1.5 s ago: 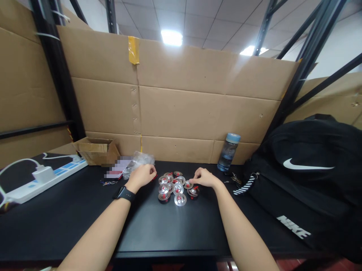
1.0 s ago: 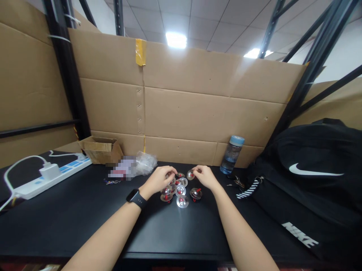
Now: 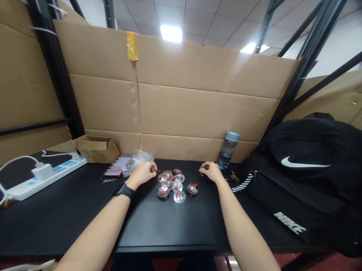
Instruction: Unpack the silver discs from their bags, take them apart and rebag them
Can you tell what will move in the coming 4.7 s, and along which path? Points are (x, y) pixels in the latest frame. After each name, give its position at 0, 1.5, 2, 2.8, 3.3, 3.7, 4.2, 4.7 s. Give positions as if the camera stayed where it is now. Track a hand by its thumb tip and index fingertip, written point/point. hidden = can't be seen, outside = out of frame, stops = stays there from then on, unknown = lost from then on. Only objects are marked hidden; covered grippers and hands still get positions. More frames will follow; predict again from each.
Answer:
silver disc: (177, 186) (176, 178) (175, 172) (179, 178) (178, 178) (181, 167) (173, 170) (201, 172)
left hand: (153, 173)/(156, 172) (175, 172)/(177, 172) (177, 173)/(175, 172) (158, 170)/(159, 171) (160, 170)/(161, 172) (170, 173)/(171, 173) (171, 174)/(171, 173) (155, 174)/(157, 174)
right hand: (200, 170)/(202, 169) (178, 171)/(180, 174) (175, 172)/(178, 169) (181, 183)/(180, 173) (177, 186)/(174, 174) (179, 174)/(178, 162) (175, 176)/(174, 166) (201, 174)/(200, 170)

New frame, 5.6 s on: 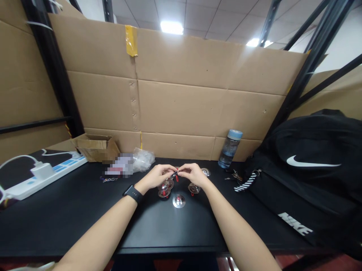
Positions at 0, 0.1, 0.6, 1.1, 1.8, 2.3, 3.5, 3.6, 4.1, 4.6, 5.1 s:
silver disc: (176, 175) (175, 175) (181, 177) (204, 172) (205, 172) (205, 172) (205, 172) (205, 172) hidden hidden hidden
silver disc: (164, 178) (164, 178) (164, 178) (164, 178) (165, 178) (172, 169) (173, 171) (175, 171) (202, 166) (203, 171) (204, 173)
left hand: (175, 174)/(178, 173) (175, 176)/(177, 172) (162, 166)/(162, 164) (158, 170)/(159, 170) (158, 168)/(159, 168) (170, 172)/(170, 170) (173, 173)/(174, 171) (174, 173)/(175, 172) (158, 171)/(159, 171) (155, 168)/(157, 167) (157, 168)/(159, 168)
right hand: (178, 175)/(177, 173) (177, 175)/(176, 174) (182, 174)/(180, 176) (207, 168)/(204, 168) (166, 179)/(161, 179) (175, 167)/(173, 165) (174, 179)/(172, 167) (174, 176)/(172, 167) (202, 172)/(199, 164) (204, 175)/(201, 169) (205, 173)/(205, 172)

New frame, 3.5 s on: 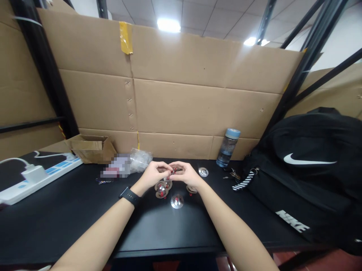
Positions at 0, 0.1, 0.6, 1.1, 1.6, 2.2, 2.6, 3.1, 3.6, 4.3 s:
silver disc: (171, 171) (173, 171) (200, 166) (202, 170) (203, 172) (185, 165) (185, 166) (188, 173) (200, 172) (199, 171)
left hand: (171, 173)/(172, 171) (172, 173)/(174, 172) (156, 171)/(158, 171) (153, 168)/(155, 167) (155, 168)/(157, 168) (156, 168)/(158, 169) (158, 170)/(160, 171) stops
right hand: (172, 179)/(170, 167) (172, 176)/(170, 167) (200, 171)/(198, 163) (202, 174)/(200, 168) (204, 173)/(204, 171) (200, 169)/(197, 164) (186, 170)/(185, 167) (187, 179)/(186, 171) (203, 174)/(199, 167) (199, 173)/(196, 168)

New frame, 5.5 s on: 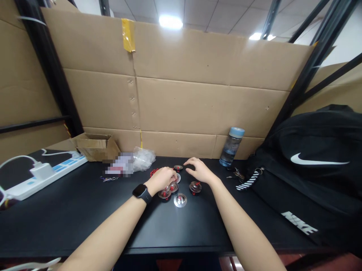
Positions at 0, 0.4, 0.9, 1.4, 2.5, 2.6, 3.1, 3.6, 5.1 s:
silver disc: (176, 178) (176, 177) (176, 169) (177, 167) (200, 169) (200, 169) hidden hidden hidden
silver disc: (169, 172) (169, 172) (169, 172) (169, 172) (169, 172) (169, 172) (172, 170) (177, 167) (198, 170)
left hand: (175, 179)/(176, 181) (174, 178)/(176, 180) (177, 171)/(176, 169) (171, 171)/(173, 169) (158, 165)/(162, 165) (161, 168)/(166, 168) (164, 172)/(177, 169) (176, 171)/(179, 165) (158, 170)/(157, 171)
right hand: (187, 169)/(184, 166) (182, 177)/(178, 172) (177, 177)/(177, 167) (179, 173)/(179, 164) (199, 172)/(198, 169) (198, 173)/(198, 169) (186, 171)/(186, 161) (181, 167)/(180, 169) (200, 174)/(200, 173)

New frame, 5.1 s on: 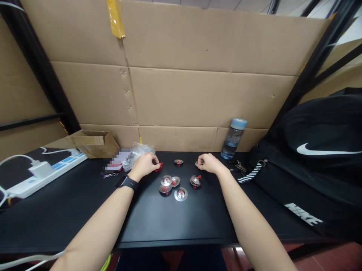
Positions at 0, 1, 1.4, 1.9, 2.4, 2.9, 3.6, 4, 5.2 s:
silver disc: (179, 162) (179, 162) (179, 162) (177, 168) (200, 156) (201, 163) stops
silver disc: (166, 181) (166, 181) (166, 181) (166, 181) (166, 181) (166, 181) (166, 181) (166, 181) (174, 165)
small red plastic piece: hidden hidden hidden (182, 168) (162, 157) (162, 164) hidden hidden hidden
left hand: (158, 165)/(157, 166) (163, 160)/(163, 163) (171, 159)/(173, 160) (178, 171)/(177, 171) (159, 159)/(160, 159) (161, 163)/(161, 165) (168, 171)/(170, 170) (168, 184)/(170, 179) (170, 162)/(175, 158)
right hand: (201, 168)/(201, 166) (190, 167)/(185, 168) (183, 163)/(181, 163) (181, 166)/(183, 161) (202, 153)/(200, 152) (205, 160)/(201, 160) (201, 165)/(199, 162) (200, 159)/(200, 161) (175, 172)/(178, 166)

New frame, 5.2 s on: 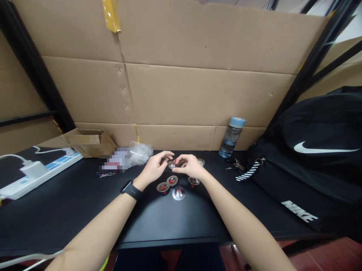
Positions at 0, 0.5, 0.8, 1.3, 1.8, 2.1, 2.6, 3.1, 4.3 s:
silver disc: (172, 164) (173, 161) (172, 162) (198, 158) (200, 162) (199, 161) (199, 162) hidden hidden
silver disc: (173, 181) (173, 181) (173, 181) (173, 181) (173, 181) (173, 180) (171, 165) (196, 154) (201, 161)
silver disc: (163, 187) (163, 187) (163, 187) (163, 187) (163, 187) (163, 187) (163, 187) (163, 187) (170, 172)
left hand: (167, 161)/(173, 157) (173, 165)/(172, 158) (169, 167)/(171, 161) (153, 162)/(153, 160) (154, 159)/(157, 159) (171, 179)/(175, 179) (172, 166)/(173, 166) (151, 160)/(148, 161) (168, 171)/(168, 173)
right hand: (173, 171)/(175, 165) (173, 171)/(173, 157) (174, 173)/(172, 159) (198, 164)/(195, 157) (200, 165)/(200, 161) (198, 163)/(198, 158) (171, 175)/(169, 159) (195, 159)/(193, 148) (175, 174)/(171, 161)

